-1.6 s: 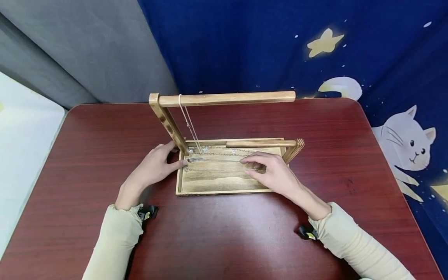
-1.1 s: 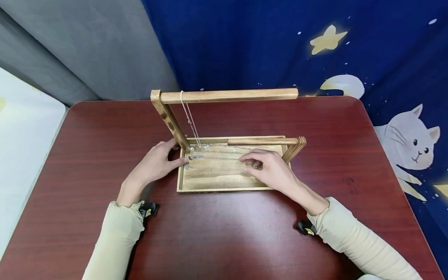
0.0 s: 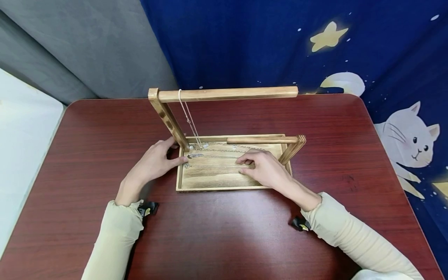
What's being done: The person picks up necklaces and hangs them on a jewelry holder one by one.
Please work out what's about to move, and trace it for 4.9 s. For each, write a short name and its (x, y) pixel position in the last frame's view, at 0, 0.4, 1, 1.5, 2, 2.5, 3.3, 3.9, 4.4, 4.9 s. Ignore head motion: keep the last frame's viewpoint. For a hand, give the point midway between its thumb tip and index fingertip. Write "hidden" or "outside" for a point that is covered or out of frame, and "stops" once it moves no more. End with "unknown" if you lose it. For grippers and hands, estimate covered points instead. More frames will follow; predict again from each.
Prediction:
thin necklace with small round pendant: (219, 167) (219, 167) (219, 167) (218, 167) (219, 167) (221, 168) (222, 168) (223, 169) (226, 170) (228, 170)

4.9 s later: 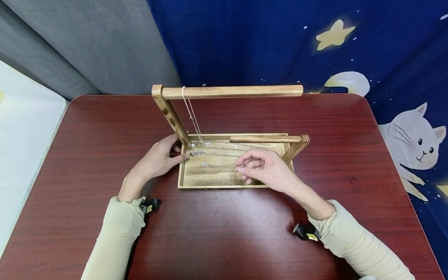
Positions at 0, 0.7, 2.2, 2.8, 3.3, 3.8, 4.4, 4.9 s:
thin necklace with small round pendant: (230, 169) (240, 163) (256, 169) (269, 160) (277, 158) (300, 154) (315, 149) (326, 135)
right hand: (234, 169) (239, 168) (252, 166) (265, 158) (279, 152) (305, 146) (328, 137) (337, 121)

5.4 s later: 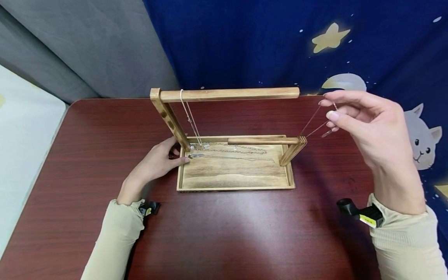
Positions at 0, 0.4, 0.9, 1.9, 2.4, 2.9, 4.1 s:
thin necklace with small round pendant: (318, 121) (308, 114) (296, 109) (275, 107) (265, 109) (250, 108) (224, 109)
right hand: (326, 106) (318, 95) (304, 89) (278, 89) (265, 89) (245, 88) (214, 90)

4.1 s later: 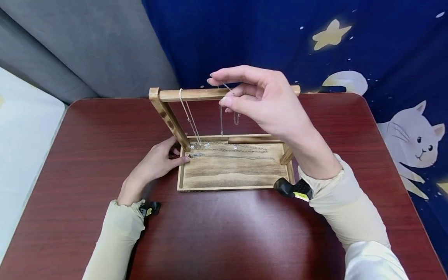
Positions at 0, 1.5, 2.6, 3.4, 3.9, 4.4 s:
thin necklace with small round pendant: (224, 108) (203, 118) stops
right hand: (213, 89) (195, 110) (202, 118) (215, 120) (225, 123) (236, 125)

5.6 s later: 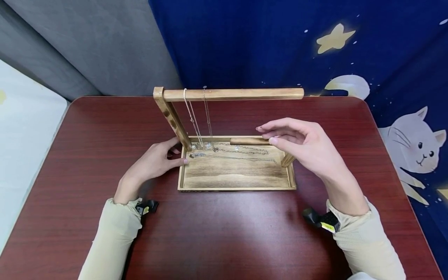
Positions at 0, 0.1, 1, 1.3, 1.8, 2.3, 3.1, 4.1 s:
right hand: (263, 134) (264, 135) (269, 151) (267, 155) (261, 162) (258, 164) (253, 163) (247, 159)

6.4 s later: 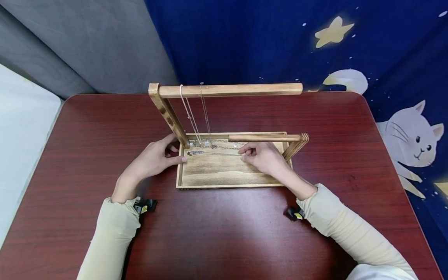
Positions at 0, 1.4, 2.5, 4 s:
right hand: (237, 156) (238, 158) (236, 155) (233, 165)

